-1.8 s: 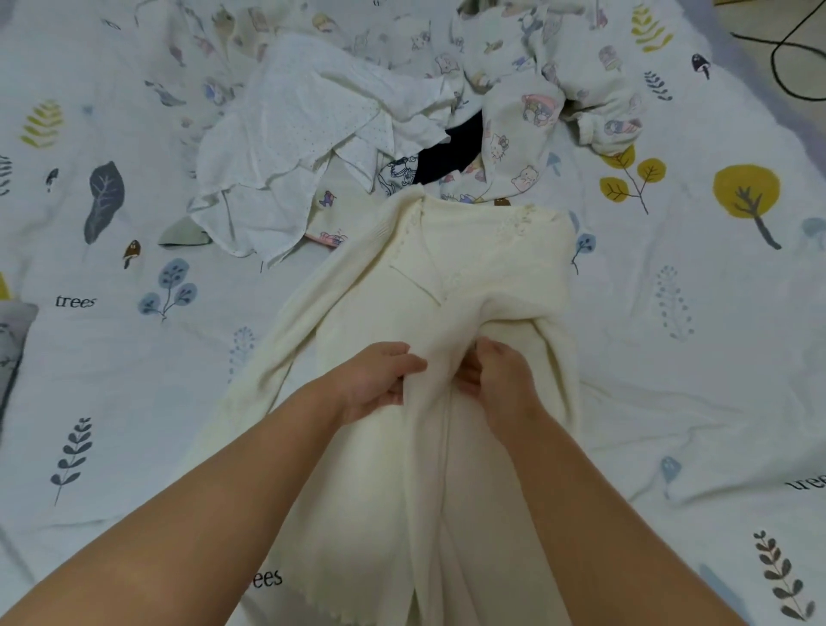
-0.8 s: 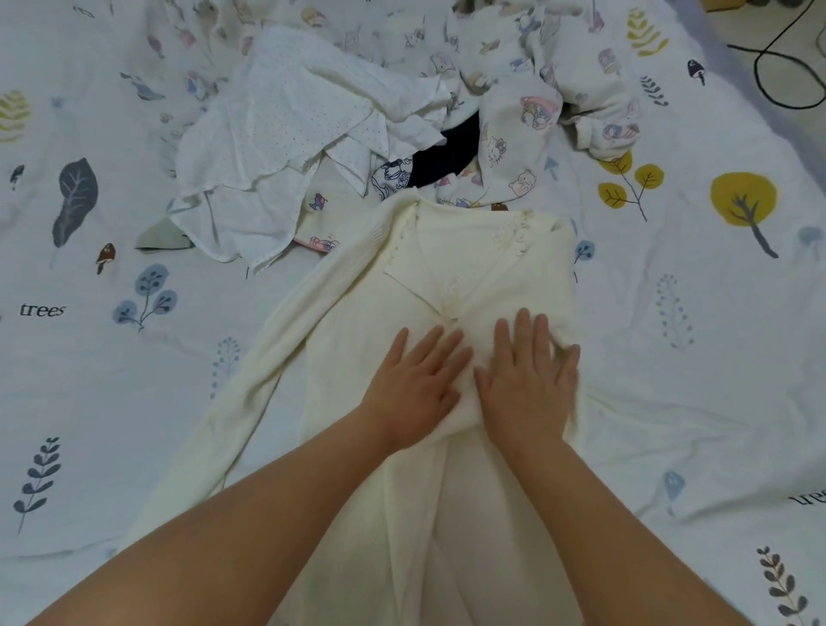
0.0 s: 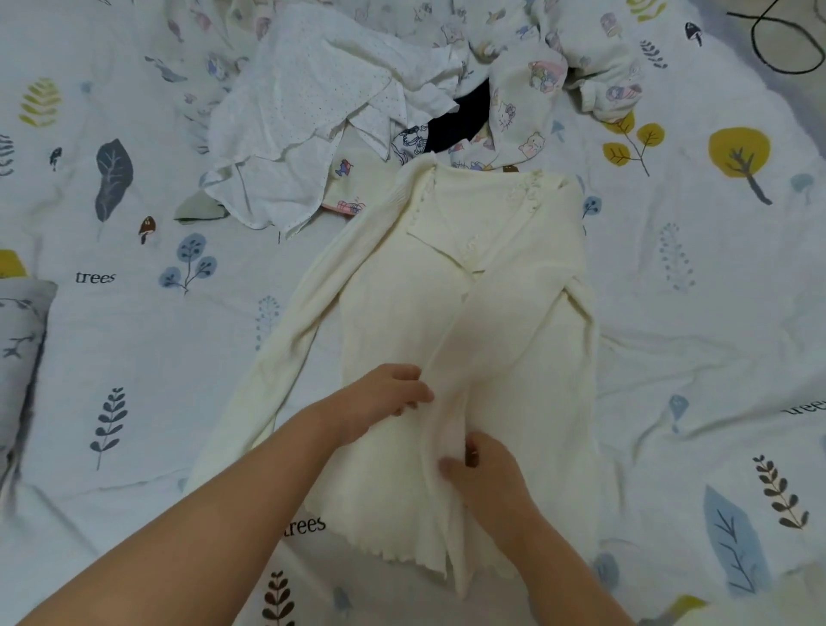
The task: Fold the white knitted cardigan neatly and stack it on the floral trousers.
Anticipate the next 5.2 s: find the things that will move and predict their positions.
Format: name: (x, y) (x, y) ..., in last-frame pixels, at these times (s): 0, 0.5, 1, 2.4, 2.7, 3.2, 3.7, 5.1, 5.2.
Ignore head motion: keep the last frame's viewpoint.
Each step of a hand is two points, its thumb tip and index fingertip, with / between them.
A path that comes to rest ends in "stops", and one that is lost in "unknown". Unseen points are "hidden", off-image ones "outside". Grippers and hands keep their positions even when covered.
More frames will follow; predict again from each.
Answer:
white knitted cardigan: (465, 368) (462, 364) (453, 355) (449, 344) (447, 360) (462, 364) (476, 364) (472, 360) (465, 351)
left hand: (435, 398)/(443, 396) (390, 449)/(377, 431) (371, 406)/(375, 404) (391, 311)/(388, 318) (418, 305)/(417, 305) (407, 286)/(408, 290) (431, 449)/(428, 410) (436, 267)/(417, 280) (419, 252)/(409, 260)
right hand: (438, 460)/(439, 452) (429, 478)/(455, 456) (413, 420)/(426, 387) (472, 271)/(462, 272) (413, 331)/(418, 350) (492, 358)/(474, 354) (483, 400)/(525, 384) (478, 260)/(494, 281) (463, 272)/(481, 277)

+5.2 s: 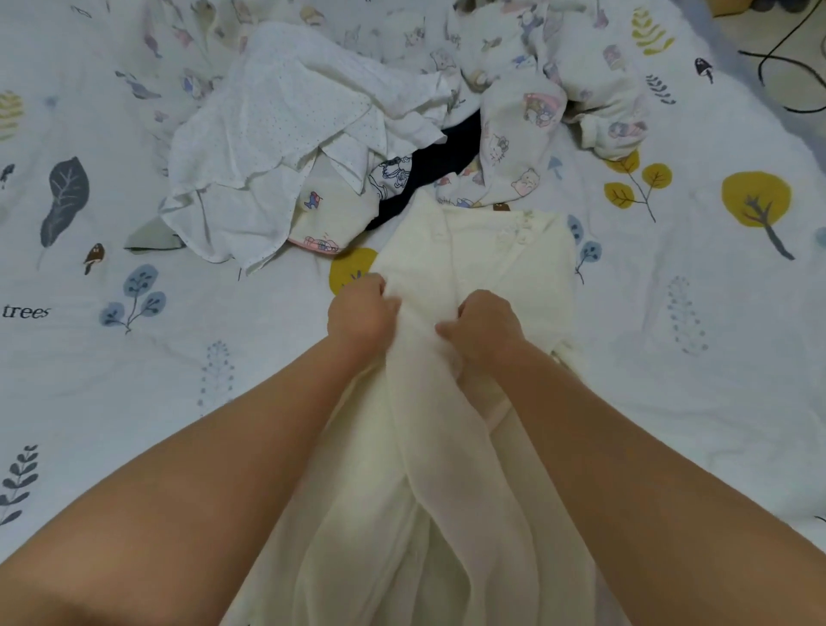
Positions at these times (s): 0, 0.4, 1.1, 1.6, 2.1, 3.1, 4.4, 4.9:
white knitted cardigan: (439, 413) (424, 403) (470, 372) (473, 379) (458, 383) (467, 391) (469, 397) (475, 478)
left hand: (392, 295)/(379, 306) (327, 258)/(317, 275) (356, 218)/(332, 195) (414, 256)/(389, 216) (334, 353)/(332, 361) (413, 329)/(392, 284) (287, 551)/(358, 495) (313, 611)/(332, 601)
right hand: (441, 321)/(460, 328) (487, 257)/(496, 239) (624, 235)/(648, 221) (546, 272)/(580, 238) (465, 420)/(471, 421) (492, 480)/(525, 422) (623, 578)/(532, 528) outside

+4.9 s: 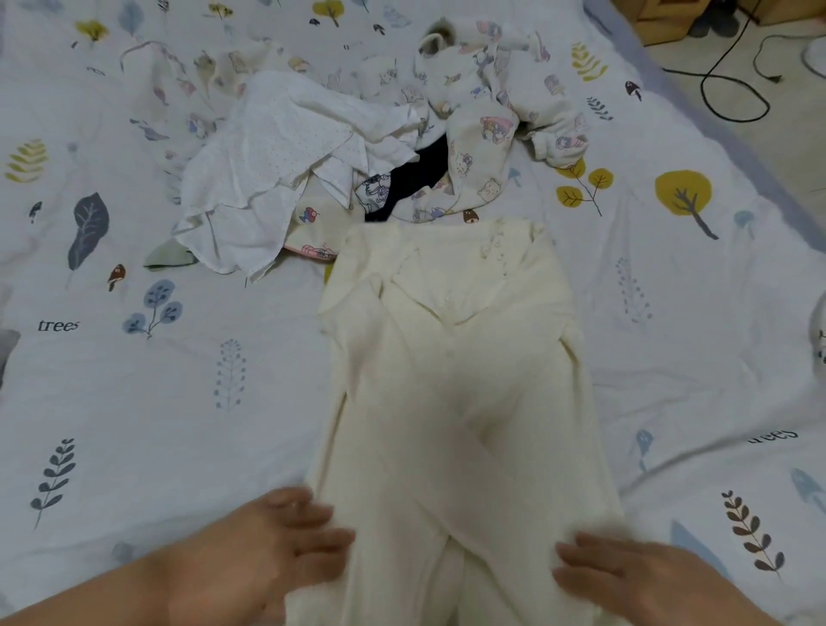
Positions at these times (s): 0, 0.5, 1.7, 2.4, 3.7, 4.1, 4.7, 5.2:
white knitted cardigan: (458, 426) (458, 434) (438, 342) (446, 336) (451, 339) (406, 319) (355, 330) (363, 338)
left hand: (327, 543)/(343, 541) (337, 485)/(348, 495) (327, 311)/(307, 339) (409, 304)/(389, 268) (449, 350)/(442, 309) (375, 256)/(407, 269) (353, 283)/(332, 240) (368, 316)/(367, 278)
right hand: (577, 558)/(537, 570) (614, 497)/(576, 482) (512, 302)/(537, 306) (487, 296)/(509, 253) (534, 349)/(544, 356) (434, 319)/(433, 278) (378, 323)/(393, 281) (369, 342)/(394, 306)

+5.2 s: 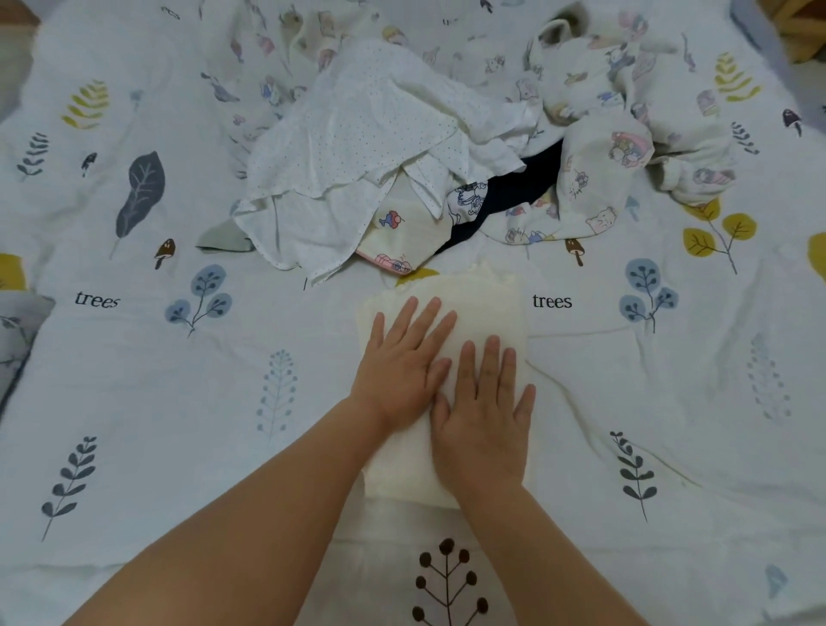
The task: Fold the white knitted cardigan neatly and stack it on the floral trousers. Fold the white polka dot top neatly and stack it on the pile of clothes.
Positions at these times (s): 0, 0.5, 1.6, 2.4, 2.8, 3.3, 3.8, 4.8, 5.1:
white knitted cardigan: (443, 387) (452, 385) (65, 351) outside (29, 431) (8, 427) outside stops
left hand: (448, 356)/(448, 305) (437, 381)/(403, 378) outside outside outside outside outside (287, 241)/(298, 259) (346, 174)/(352, 188)
right hand: (443, 386)/(474, 345) (481, 394)/(498, 388) outside outside outside outside outside (447, 263)/(429, 273) (498, 164)/(482, 184)

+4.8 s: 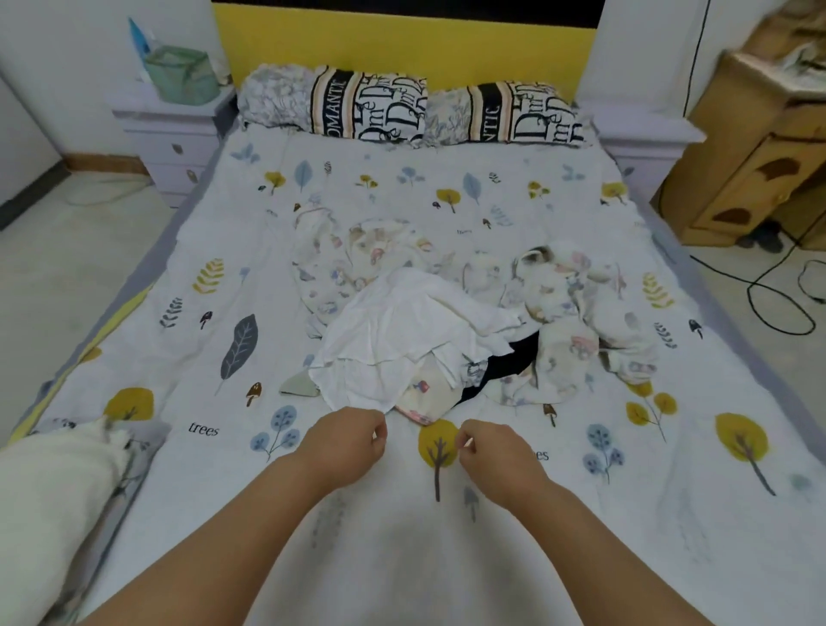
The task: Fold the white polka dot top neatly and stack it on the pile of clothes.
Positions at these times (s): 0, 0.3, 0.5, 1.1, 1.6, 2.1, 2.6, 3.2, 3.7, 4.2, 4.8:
white polka dot top: (407, 329) (407, 329) (407, 329) (414, 333) (415, 363) (426, 531) (430, 559) (454, 579) (482, 573) (505, 448) (493, 414)
left hand: (380, 423)/(380, 430) (407, 374)/(407, 377) (403, 348)/(402, 353) (401, 312)/(392, 311) (426, 368)/(429, 356) (434, 526)/(434, 547) (427, 449)/(422, 449) (478, 429)/(498, 409) (522, 419)/(511, 423) (461, 302)/(464, 299) (395, 228)/(375, 249)
right hand: (469, 442)/(457, 444) (497, 374)/(486, 382) (491, 340)/(481, 343) (454, 316)/(458, 308) (472, 394)/(461, 357) (485, 604)/(478, 588) (491, 454)/(498, 483) (501, 529)/(487, 520) (551, 560)/(535, 532) (642, 396)/(659, 419) outside

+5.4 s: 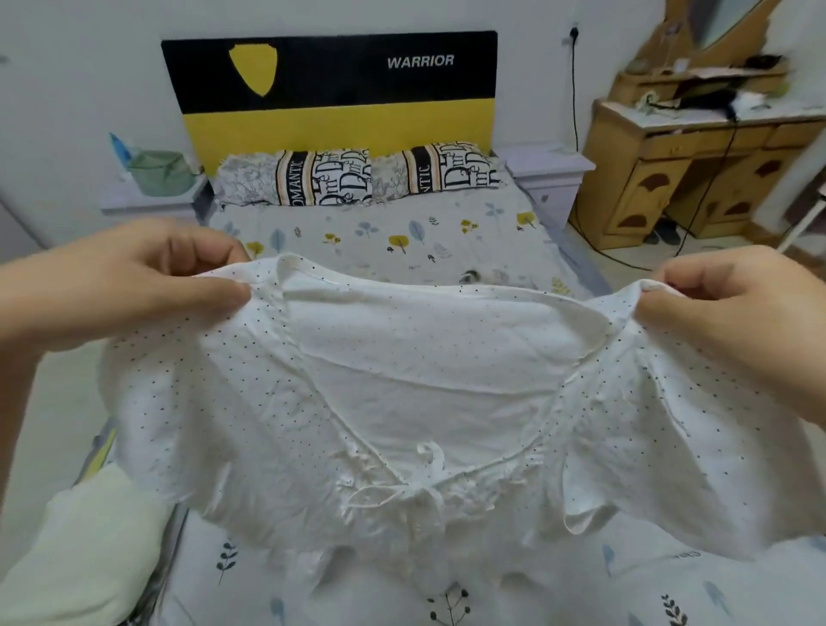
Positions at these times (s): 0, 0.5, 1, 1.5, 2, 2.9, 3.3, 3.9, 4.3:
white polka dot top: (432, 465) (453, 510) (451, 487) (454, 482) (480, 485) (486, 470) (465, 473) (459, 486) (445, 467)
left hand: (282, 282)/(253, 310) (362, 377)/(359, 388) (388, 377)/(383, 383) (398, 385)/(396, 375) (508, 407)/(507, 388) (512, 389)/(518, 394) (486, 403)/(496, 390) (486, 415)/(487, 393) (401, 397)/(402, 386)
right hand: (619, 285)/(629, 326) (549, 379)/(567, 395) (517, 381)/(524, 393) (512, 395)/(520, 390) (546, 417)/(549, 421) (534, 408)/(538, 407) (475, 429)/(470, 422) (486, 431)/(497, 406) (460, 409)/(458, 400)

